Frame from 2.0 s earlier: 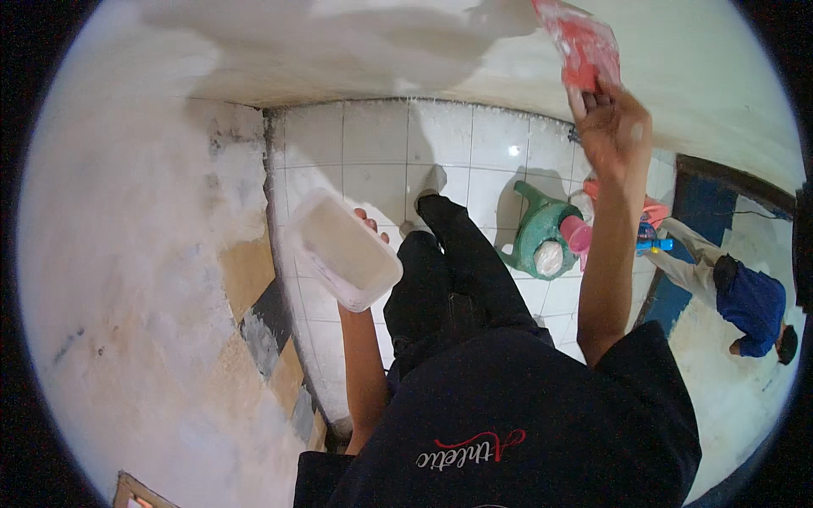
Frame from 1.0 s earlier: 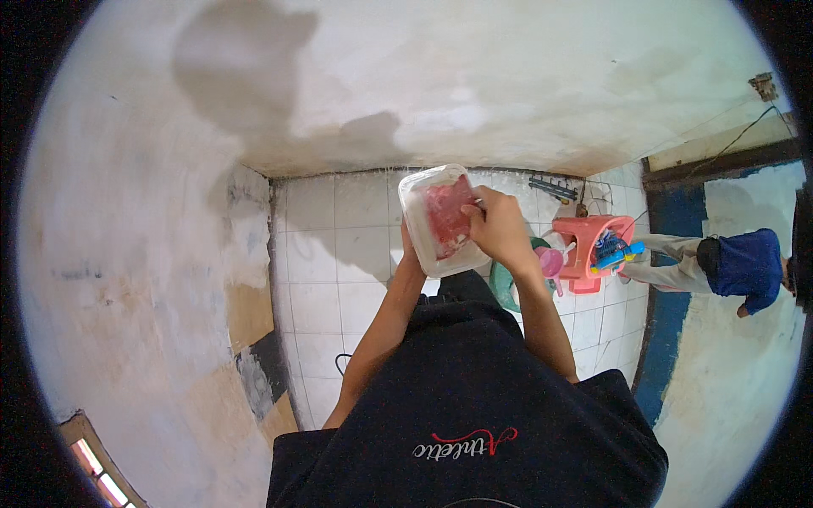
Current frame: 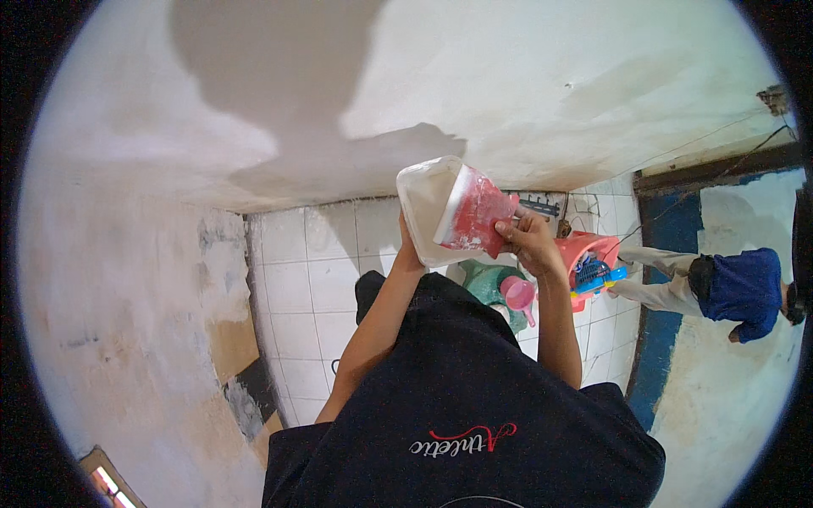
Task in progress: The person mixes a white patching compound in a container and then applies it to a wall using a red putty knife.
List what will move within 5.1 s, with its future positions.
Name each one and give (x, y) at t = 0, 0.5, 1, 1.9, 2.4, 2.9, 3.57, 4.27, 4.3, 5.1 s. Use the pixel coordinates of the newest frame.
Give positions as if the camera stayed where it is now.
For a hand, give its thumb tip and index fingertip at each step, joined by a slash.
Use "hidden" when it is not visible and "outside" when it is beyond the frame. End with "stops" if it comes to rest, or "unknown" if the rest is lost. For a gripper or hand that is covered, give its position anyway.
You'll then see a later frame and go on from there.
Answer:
white plastic container: (441, 212) (388, 217) (355, 231) (343, 262) (334, 266) (327, 281) (336, 268) stops
red putty knife: (479, 213) (499, 126) (575, 49) (592, 31) (504, 76) (513, 137) (706, 61) (450, 59) (419, 91) (757, 73)
left hand: (410, 194)/(442, 184) (358, 210)/(389, 194) (331, 226)/(355, 204) (316, 256)/(342, 233) (307, 264)/(330, 237) (302, 280)/(324, 249) (308, 270)/(335, 241) (307, 261)/(332, 235) (308, 259)/(332, 234) (312, 258)/(340, 235)
right hand: (498, 223)/(491, 210) (517, 130)/(504, 120) (600, 67)/(580, 60) (612, 55)/(588, 37) (517, 70)/(504, 67) (523, 130)/(513, 125) (726, 72)/(714, 58) (441, 105)/(442, 88) (438, 117)/(439, 100) (742, 72)/(747, 68)

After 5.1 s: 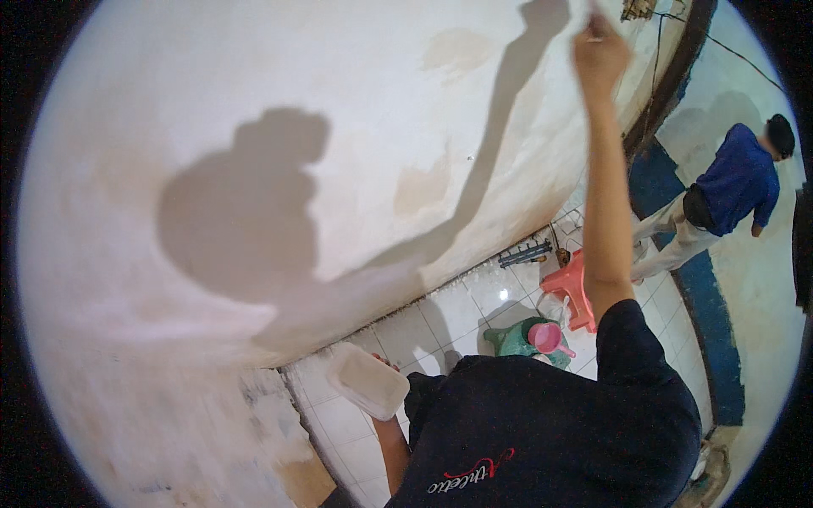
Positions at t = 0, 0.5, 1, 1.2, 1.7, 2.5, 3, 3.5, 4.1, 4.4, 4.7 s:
white plastic container: (367, 381) (384, 338) (428, 312) (444, 317) (476, 340) (470, 357) (541, 346) (531, 291) (559, 260) (563, 252) (559, 249)
red putty knife: (593, 13) (389, 256) (440, 294) (458, 303) (474, 341) (479, 356) (555, 340) (549, 257) (573, 246) (571, 245) (564, 243)
left hand: (347, 382)/(363, 357) (354, 335)/(374, 313) (405, 303)/(428, 284) (418, 307)/(440, 287) (445, 327)/(472, 310) (447, 345)/(468, 331) (544, 338)/(534, 321) (511, 285)/(525, 269) (537, 262)/(552, 246) (540, 249)/(554, 233) (530, 248)/(549, 228)
right hand: (583, 27)/(585, 18) (405, 269)/(399, 256) (451, 296)/(461, 293) (466, 300)/(477, 297) (487, 333)/(496, 334) (489, 356)/(497, 354) (559, 333)/(563, 328) (557, 255)/(560, 250) (576, 237)/(578, 235) (576, 234)/(577, 233) (570, 232)/(570, 235)

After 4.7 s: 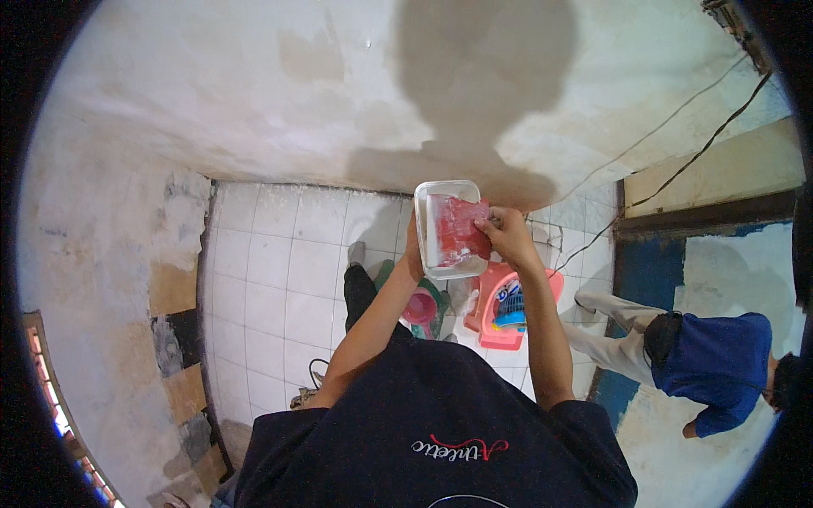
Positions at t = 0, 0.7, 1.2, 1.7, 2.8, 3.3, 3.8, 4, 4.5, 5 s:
white plastic container: (451, 230) (368, 255) (339, 275) (325, 283) (338, 269) (359, 273) (361, 268) (349, 266) (335, 280) (317, 289)
red putty knife: (461, 227) (516, 154) (569, 89) (497, 201) (507, 190) (501, 184) (530, 137) (555, 101) (518, 161) (589, 46)
left hand: (416, 201)/(459, 200) (346, 243)/(372, 229) (316, 272)/(340, 248) (305, 277)/(328, 254) (324, 259)/(352, 252) (347, 264)/(366, 261) (353, 252)/(373, 253) (339, 253)/(366, 250) (321, 274)/(350, 261) (299, 282)/(327, 263)
right hand: (477, 223)/(477, 227) (530, 144)/(516, 139) (590, 92)/(577, 81) (504, 194)/(497, 190) (519, 197)/(514, 192) (512, 179)/(507, 178) (555, 138)/(550, 136) (588, 102)/(580, 100) (537, 160)/(526, 148) (620, 60)/(601, 47)

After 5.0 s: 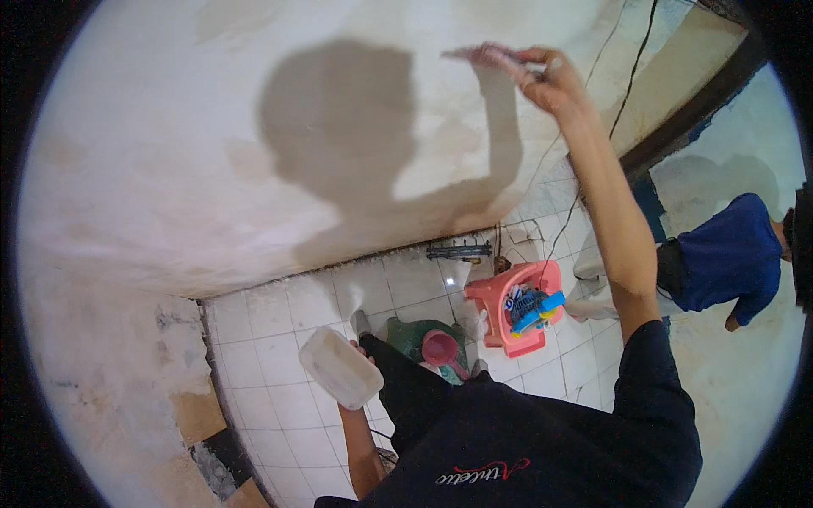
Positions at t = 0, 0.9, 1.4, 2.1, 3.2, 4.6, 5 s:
white plastic container: (340, 368) (331, 376) (334, 369) (340, 383) (238, 372) (178, 322) (155, 308)
red putty knife: (489, 57) (536, 51) (563, 19) (516, 157) (253, 306) (155, 320) (133, 307)
left hand: (322, 368)/(340, 342) (310, 375)/(326, 347) (315, 369)/(330, 342) (317, 387)/(333, 359) (221, 365)/(237, 353) (162, 308)/(172, 297) (141, 302)/(150, 286)
right hand: (520, 57)/(499, 53) (560, 32)/(554, 35) (566, 48)/(559, 43) (528, 157)/(525, 160) (261, 308)/(269, 300) (156, 314)/(157, 307) (132, 299)/(132, 291)

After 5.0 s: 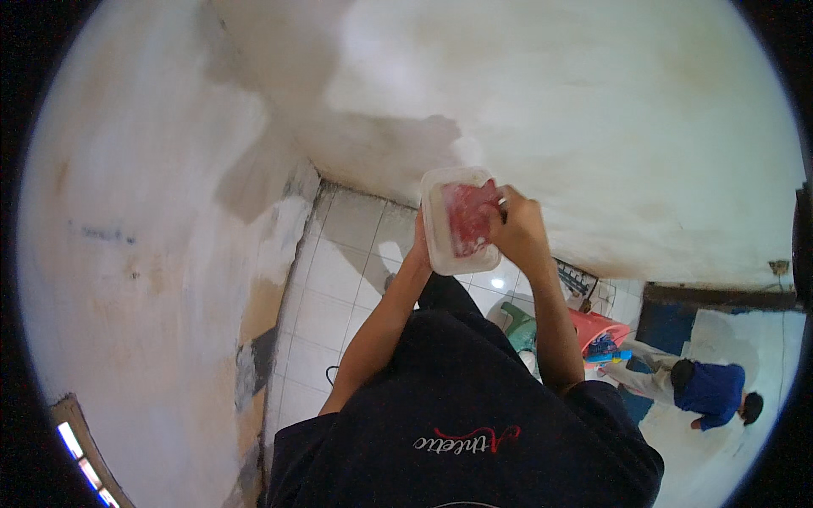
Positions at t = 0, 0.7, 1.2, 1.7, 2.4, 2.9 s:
white plastic container: (459, 221) (442, 196) (427, 171) (375, 189) hidden hidden
red putty knife: (471, 216) (447, 193) (451, 160) (493, 60) (456, 132) (488, 63)
left hand: (426, 196)/(461, 191) (402, 165)/(446, 166) (388, 144)/(424, 143) (346, 167)/(376, 160) unknown
right hand: (487, 209)/(494, 202) (464, 183)/(465, 180) (471, 165)/(467, 160) (528, 70)/(509, 62) (472, 133)/(458, 124) (526, 68)/(507, 65)

